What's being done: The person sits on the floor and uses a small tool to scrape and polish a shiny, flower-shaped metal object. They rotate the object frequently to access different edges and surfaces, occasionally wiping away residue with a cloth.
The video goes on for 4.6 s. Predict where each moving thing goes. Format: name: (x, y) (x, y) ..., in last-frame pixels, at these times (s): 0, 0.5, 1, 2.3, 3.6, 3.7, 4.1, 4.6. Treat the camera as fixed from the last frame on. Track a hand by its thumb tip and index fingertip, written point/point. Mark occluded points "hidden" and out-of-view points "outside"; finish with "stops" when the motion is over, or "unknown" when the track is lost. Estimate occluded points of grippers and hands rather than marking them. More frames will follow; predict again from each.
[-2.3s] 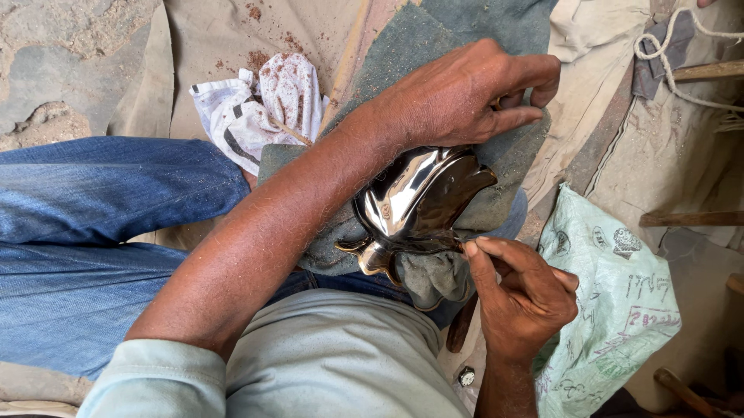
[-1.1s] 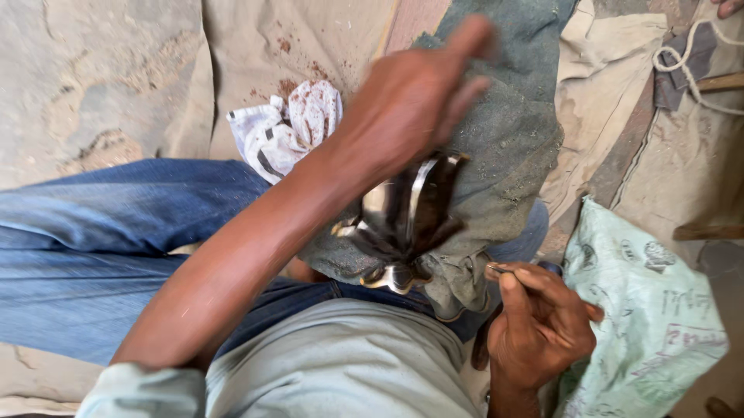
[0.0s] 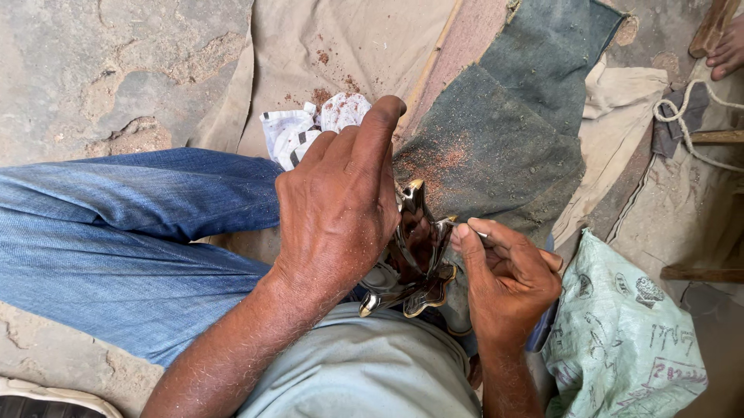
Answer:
shiny flower-shaped metal ornament: (410, 238) (406, 237) (404, 239) (386, 238) (374, 225) (374, 226) (374, 225) (384, 229)
small thin metal scraping tool: (474, 232) (472, 233) (465, 229) (440, 245) (429, 257) (428, 258) (426, 271) (448, 229)
left hand: (382, 154)/(390, 99) (381, 162)/(390, 99) (379, 159)/(388, 97) (365, 131)/(366, 87) (354, 126)/(354, 86) (353, 125)/(354, 86) (353, 125)/(351, 87) (366, 127)/(364, 88)
right hand: (464, 230)/(477, 220) (460, 230)/(471, 217) (456, 230)/(468, 216) (442, 249)/(453, 240) (429, 261)/(440, 255) (429, 263)/(441, 256) (426, 273)/(438, 269) (450, 234)/(462, 225)

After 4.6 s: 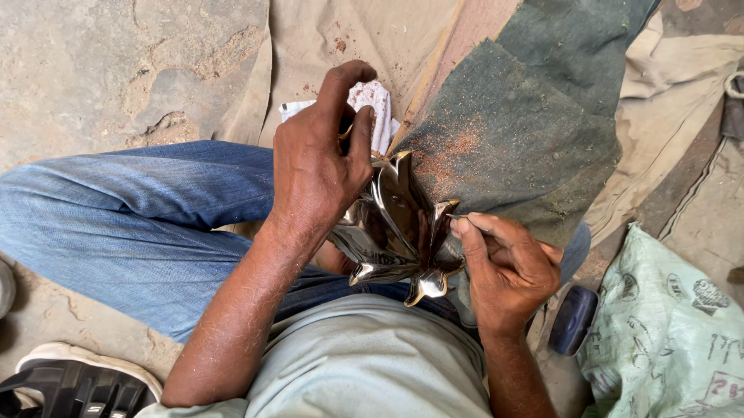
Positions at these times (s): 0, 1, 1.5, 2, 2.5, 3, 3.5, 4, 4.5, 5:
shiny flower-shaped metal ornament: (389, 217) (389, 216) (388, 216) (388, 215) (382, 213) (382, 213) (382, 213) (422, 212) (460, 232) (466, 242)
small thin metal scraping tool: (462, 218) (456, 223) (455, 235) (450, 240) (448, 250) (446, 249) (442, 259) (511, 268) (503, 280) (504, 288)
left hand: (370, 111)/(365, 68) (373, 110)/(369, 66) (371, 110)/(366, 67) (370, 110)/(365, 68) (368, 110)/(362, 69) (369, 110)/(363, 69) (368, 113)/(361, 70) (470, 135)/(473, 94) (555, 196)/(586, 171) (565, 206)/(606, 184)
right hand: (463, 223)/(476, 213) (460, 228)/(472, 218) (456, 239)/(466, 232) (453, 243)/(462, 239) (452, 254)/(464, 250) (448, 253)/(459, 250) (442, 261)/(452, 259) (508, 269)/(525, 271) (512, 285)/(528, 280) (508, 293)/(525, 290)

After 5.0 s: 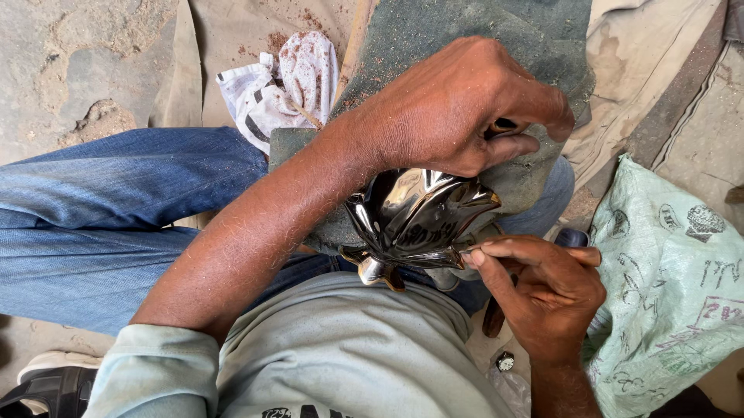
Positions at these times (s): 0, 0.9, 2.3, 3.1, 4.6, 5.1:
shiny flower-shaped metal ornament: (421, 207) (424, 205) (384, 221) (398, 241) stops
small thin metal scraping tool: (471, 248) (477, 238) (476, 234) (466, 240) (465, 245) (471, 247)
left hand: (526, 152)/(568, 121) (540, 133)/(577, 100) (427, 235)/(441, 152) (447, 161)/(475, 125) (460, 168)/(507, 129) (453, 161)/(504, 118)
right hand: (476, 253)/(493, 249) (501, 244)/(513, 241) (471, 233)/(490, 225) (475, 246)/(490, 234) (468, 253)/(481, 240) (480, 250)/(496, 243)

